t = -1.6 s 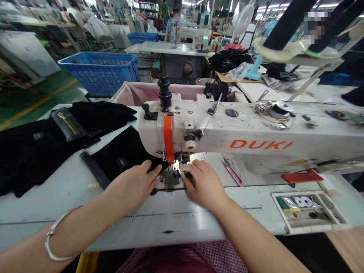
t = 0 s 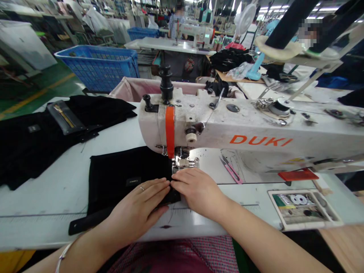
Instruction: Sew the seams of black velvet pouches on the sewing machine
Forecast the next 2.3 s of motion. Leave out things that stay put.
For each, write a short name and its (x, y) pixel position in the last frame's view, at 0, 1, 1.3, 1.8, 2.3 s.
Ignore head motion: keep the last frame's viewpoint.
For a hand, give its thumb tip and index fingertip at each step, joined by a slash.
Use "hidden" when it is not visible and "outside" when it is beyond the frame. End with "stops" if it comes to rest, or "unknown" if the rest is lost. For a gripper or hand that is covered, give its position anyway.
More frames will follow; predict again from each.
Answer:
black velvet zipper pouch: (130, 184) (130, 148) (132, 157) (127, 152) (127, 148)
left hand: (165, 206)/(172, 189) (155, 173)/(165, 169) (165, 176)/(169, 172) (167, 169)/(169, 169) (166, 163)/(167, 164)
right hand: (179, 189)/(170, 186) (183, 167)/(188, 173) (177, 177)/(173, 177) (178, 174)/(172, 174) (180, 171)/(172, 169)

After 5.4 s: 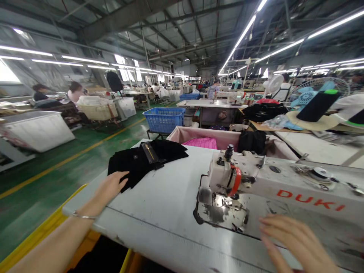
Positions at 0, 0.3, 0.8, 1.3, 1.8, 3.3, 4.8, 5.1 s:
black velvet zipper pouch: (133, 161) (132, 162) (168, 242) (180, 249) (184, 251) (191, 260) (188, 264) (187, 268)
left hand: (130, 178)/(129, 172) (126, 170)/(123, 169) (182, 213)/(185, 197) (190, 218)/(193, 215) (195, 243)/(193, 227) (179, 238)/(180, 230) (174, 238)/(174, 227) (176, 237)/(175, 226)

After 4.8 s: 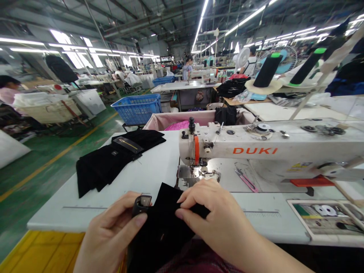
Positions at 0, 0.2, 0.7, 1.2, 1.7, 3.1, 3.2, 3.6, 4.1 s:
black velvet zipper pouch: (162, 227) (161, 230) (124, 239) (160, 186) (161, 187) (161, 183) (166, 183) stops
left hand: (146, 212)/(145, 203) (147, 211)/(147, 202) (159, 199)/(159, 203) (191, 167)/(189, 162) (188, 180)/(193, 176) unknown
right hand: (180, 211)/(185, 215) (182, 210)/(186, 216) (171, 242)/(154, 242) (193, 188)/(191, 189) (195, 193)/(191, 192) (196, 215)/(189, 209) (203, 216)/(192, 208) (205, 177)/(206, 174) (201, 225)/(199, 219)

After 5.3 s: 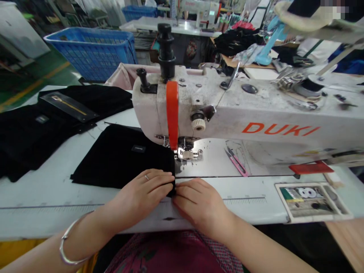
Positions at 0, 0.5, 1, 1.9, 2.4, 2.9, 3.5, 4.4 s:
black velvet zipper pouch: (128, 158) (130, 157) (128, 151) (124, 126) (123, 124) (126, 159) (131, 211) (135, 211)
left hand: (164, 191)/(174, 188) (164, 196)/(174, 194) (162, 188)/(173, 186) (163, 149)/(169, 151) (163, 149)/(168, 151) unknown
right hand: (176, 202)/(173, 203) (177, 202)/(175, 204) (178, 194)/(172, 191) (178, 170)/(171, 165) (178, 171)/(171, 167) (184, 166)/(178, 165) (189, 166)/(187, 163) (178, 186)/(171, 182)

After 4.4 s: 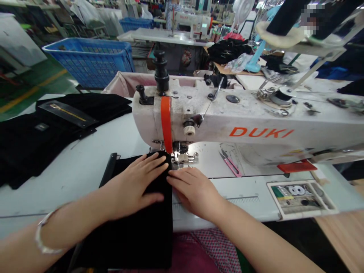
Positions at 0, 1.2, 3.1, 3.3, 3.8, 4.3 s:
black velvet zipper pouch: (134, 215) (137, 207) (139, 185) (139, 183) (140, 167) (138, 149)
left hand: (161, 198)/(170, 171) (151, 268)/(167, 260) (124, 176)/(114, 157) (153, 224)/(160, 216) (155, 210)/(169, 207) (158, 179)/(171, 179)
right hand: (175, 189)/(168, 186) outside (166, 232)/(166, 231) (168, 228)/(163, 229) (173, 213)/(164, 206) (172, 189)/(167, 181)

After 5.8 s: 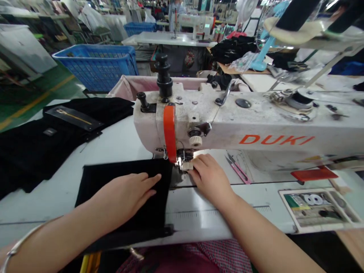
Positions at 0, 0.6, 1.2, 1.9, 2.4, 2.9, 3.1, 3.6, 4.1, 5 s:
black velvet zipper pouch: hidden (131, 210) (130, 205) (130, 195) (130, 193) (130, 191) (128, 193) (129, 199) (130, 177) (133, 168)
right hand: (190, 168)/(188, 168) (179, 187)/(173, 182) (193, 221)/(183, 224) (179, 209)/(174, 207) (176, 213)/(174, 211) (177, 214)/(175, 211) (176, 213)/(174, 210) (181, 204)/(171, 195) (188, 186)/(176, 183) (186, 188)/(172, 180)

